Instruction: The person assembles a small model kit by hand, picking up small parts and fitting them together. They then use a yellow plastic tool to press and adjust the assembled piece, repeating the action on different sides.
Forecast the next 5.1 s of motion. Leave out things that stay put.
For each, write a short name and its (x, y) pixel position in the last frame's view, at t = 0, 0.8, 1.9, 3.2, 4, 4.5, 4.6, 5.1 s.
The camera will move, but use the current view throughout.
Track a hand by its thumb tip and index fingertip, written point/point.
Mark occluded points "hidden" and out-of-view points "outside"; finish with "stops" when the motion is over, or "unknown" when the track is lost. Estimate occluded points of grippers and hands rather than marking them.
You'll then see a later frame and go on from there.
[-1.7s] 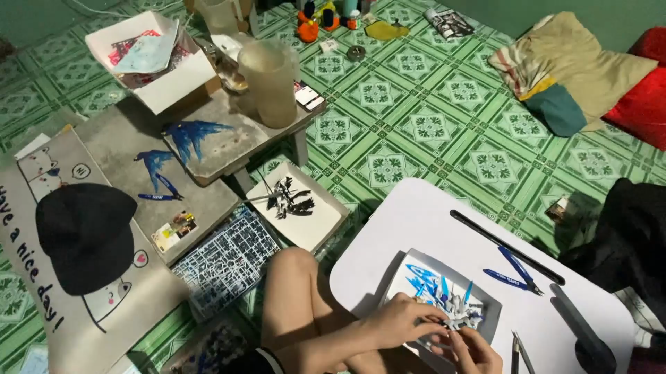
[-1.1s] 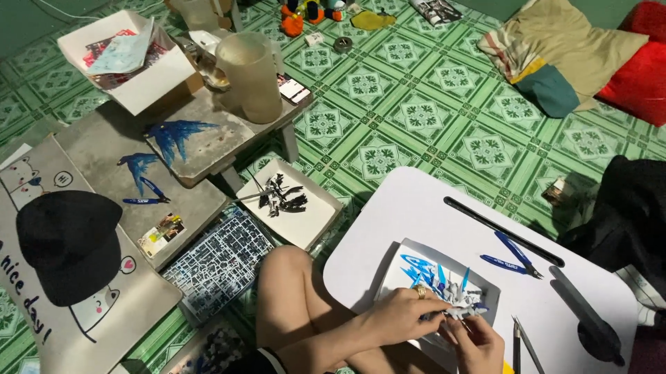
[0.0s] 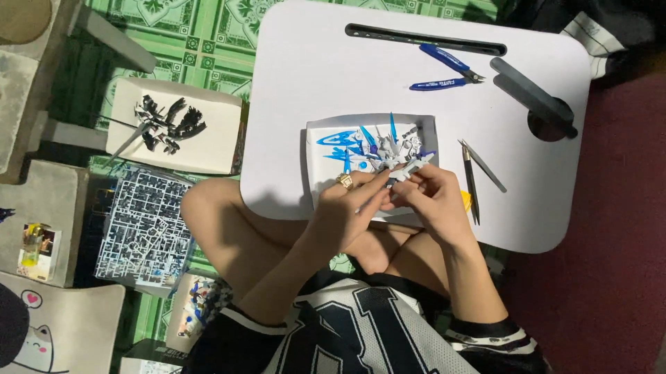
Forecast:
small white and purple model assembly: (409, 169) (411, 199) (405, 199) (400, 204) (393, 214) (392, 211) (393, 209) (399, 213)
left hand: (381, 192)/(393, 173) (374, 202)/(385, 192) (388, 201)/(390, 185) (382, 205)/(385, 190) (382, 220)/(376, 203) (378, 222)/(374, 206) (378, 224)/(374, 206) (379, 220)/(380, 206)
right hand: (395, 189)/(398, 186) (397, 210)/(400, 192) (392, 202)/(395, 202) (397, 202)/(394, 210) (389, 208)/(392, 225) (402, 208)/(392, 213) (406, 212)/(396, 196) (410, 213)/(402, 206)

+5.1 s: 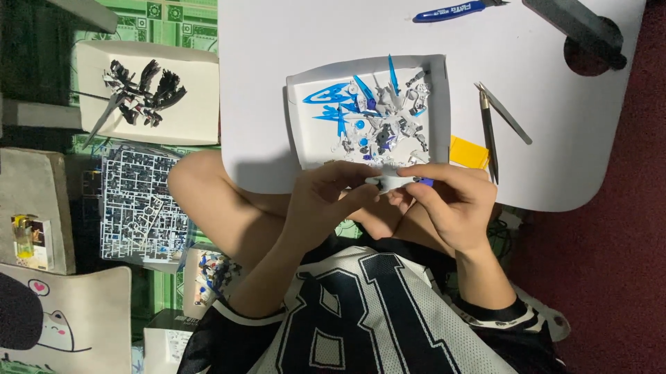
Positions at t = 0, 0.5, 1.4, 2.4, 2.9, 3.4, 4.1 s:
small white and purple model assembly: (396, 182) (400, 199) (404, 201) (377, 200) (379, 207) (380, 186) (380, 187)
left hand: (374, 190)/(375, 173) (375, 207)/(383, 184) (372, 211)/(376, 198) (381, 207)/(379, 189) (379, 210)/(378, 198) (370, 193)/(367, 178) (368, 194)/(367, 175)
right hand: (409, 184)/(401, 174) (403, 202)/(409, 187) (406, 203)/(412, 188) (383, 211)/(384, 191) (382, 212)/(383, 197) (396, 200)/(394, 180) (393, 194)/(384, 182)

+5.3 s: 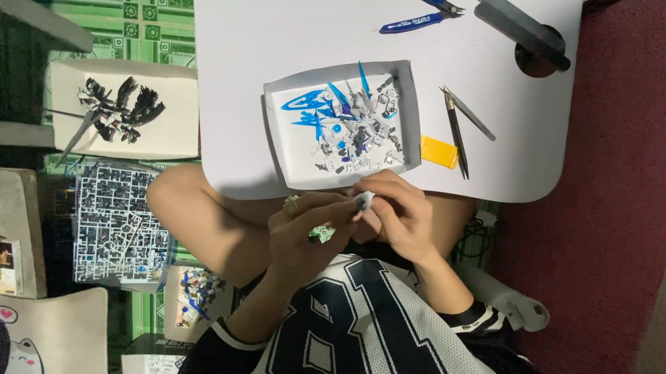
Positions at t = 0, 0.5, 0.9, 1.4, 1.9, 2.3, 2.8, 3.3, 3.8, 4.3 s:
small white and purple model assembly: (363, 202) (362, 197) (345, 185) (338, 182) (340, 181) (343, 186) (351, 176) (358, 174) (363, 178) (365, 178)
yellow plastic tool: (439, 153) (439, 153) (439, 153) (439, 153) (431, 147) (438, 148) (420, 200) (403, 212) (407, 209) (409, 205)
left hand: (358, 219)/(357, 201) (360, 212)/(355, 182) (344, 189)/(345, 167) (337, 186)/(340, 162) (351, 191)/(336, 177) (346, 197)/(335, 183) (348, 179)/(343, 176) (353, 179)/(355, 159) (362, 194)/(356, 166) (367, 198)/(360, 170)
right hand: (370, 197)/(354, 185) (373, 193)/(347, 197) (409, 174)/(403, 162) (429, 154)/(425, 142) (427, 161)/(433, 137) (428, 162)/(444, 138) (417, 203)/(406, 193) (393, 205)/(381, 210) (397, 201)/(383, 210) (390, 199)/(383, 217)

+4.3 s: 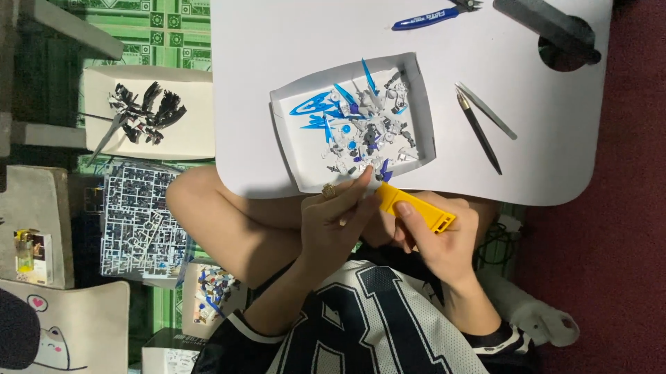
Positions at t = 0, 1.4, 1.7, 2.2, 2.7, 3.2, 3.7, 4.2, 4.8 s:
small white and purple model assembly: (376, 181) (380, 185) (379, 182) (385, 180) (393, 183) (385, 184) (384, 182) (389, 185) (391, 184)
yellow plastic tool: (416, 208) (423, 206) (428, 212) (460, 209) (448, 210) (427, 202) (424, 195) (438, 201) (437, 203)
left hand: (378, 201)/(371, 172) (375, 208)/(373, 169) (378, 217)/(377, 167) (380, 208)/(383, 166) (390, 216)/(384, 170) (386, 215)/(376, 175) (388, 206)/(380, 169) (388, 211)/(383, 173) (387, 214)/(385, 177)
right hand: (401, 202)/(394, 221) (410, 199)/(399, 222) (422, 208)/(405, 216) (436, 207)/(423, 202) (422, 201)/(414, 201) (420, 194)/(413, 208) (413, 192)/(402, 214) (432, 203)/(411, 216) (428, 201)/(409, 224)

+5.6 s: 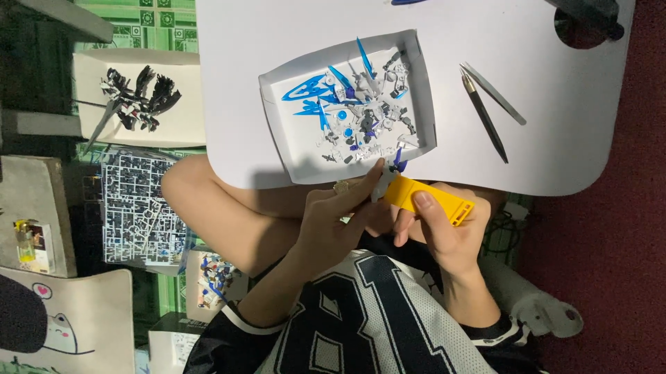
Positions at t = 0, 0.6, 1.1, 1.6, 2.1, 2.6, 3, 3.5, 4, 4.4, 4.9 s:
small white and purple model assembly: (386, 179) (388, 172) (390, 169) (391, 180) (391, 187) (391, 189) (395, 194) (399, 221) (390, 213) (380, 204) (364, 204)
yellow plastic tool: (429, 201) (446, 204) (447, 199) (443, 212) (436, 223) (431, 227) (482, 225) (517, 232) (489, 239) (467, 231) (443, 230)
left hand: (379, 202)/(380, 163) (392, 205)/(390, 161) (385, 198)/(387, 160) (389, 210)/(385, 173) (386, 209)/(388, 178) (387, 209)/(388, 181) (382, 202)/(400, 185) (391, 236)/(391, 219) (378, 232)/(378, 219) (375, 221)/(371, 205) (377, 218)/(372, 183)
right hand: (419, 188)/(406, 225) (424, 189)/(417, 233) (429, 181)/(410, 224) (432, 203)/(425, 233) (418, 224)/(424, 211) (408, 220)/(411, 214) (460, 217)/(452, 212) (498, 235)/(495, 229) (465, 240)/(460, 216) (442, 230)/(437, 210) (420, 227)/(405, 217)

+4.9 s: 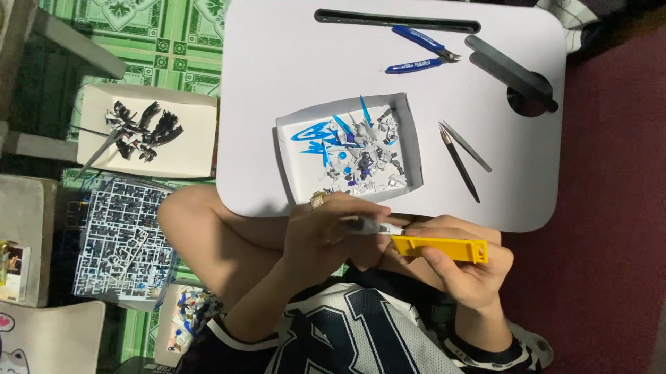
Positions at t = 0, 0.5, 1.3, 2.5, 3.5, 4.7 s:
small white and purple model assembly: (376, 226) (388, 202) (387, 203) (397, 202) (410, 205) (400, 211)
yellow plastic tool: (440, 248) (440, 230) (432, 232) (438, 231) (453, 232) (460, 239)
left hand: (386, 239)/(385, 208) (382, 222)/(379, 186) (371, 214)/(380, 190) (381, 220)/(383, 200) (399, 227)/(400, 199) (391, 236)/(395, 209)
right hand: (421, 246)/(408, 239) (413, 229)/(422, 223) (410, 227)/(415, 228) (420, 222)/(423, 230) (438, 224)/(436, 234) (475, 229)/(436, 218)

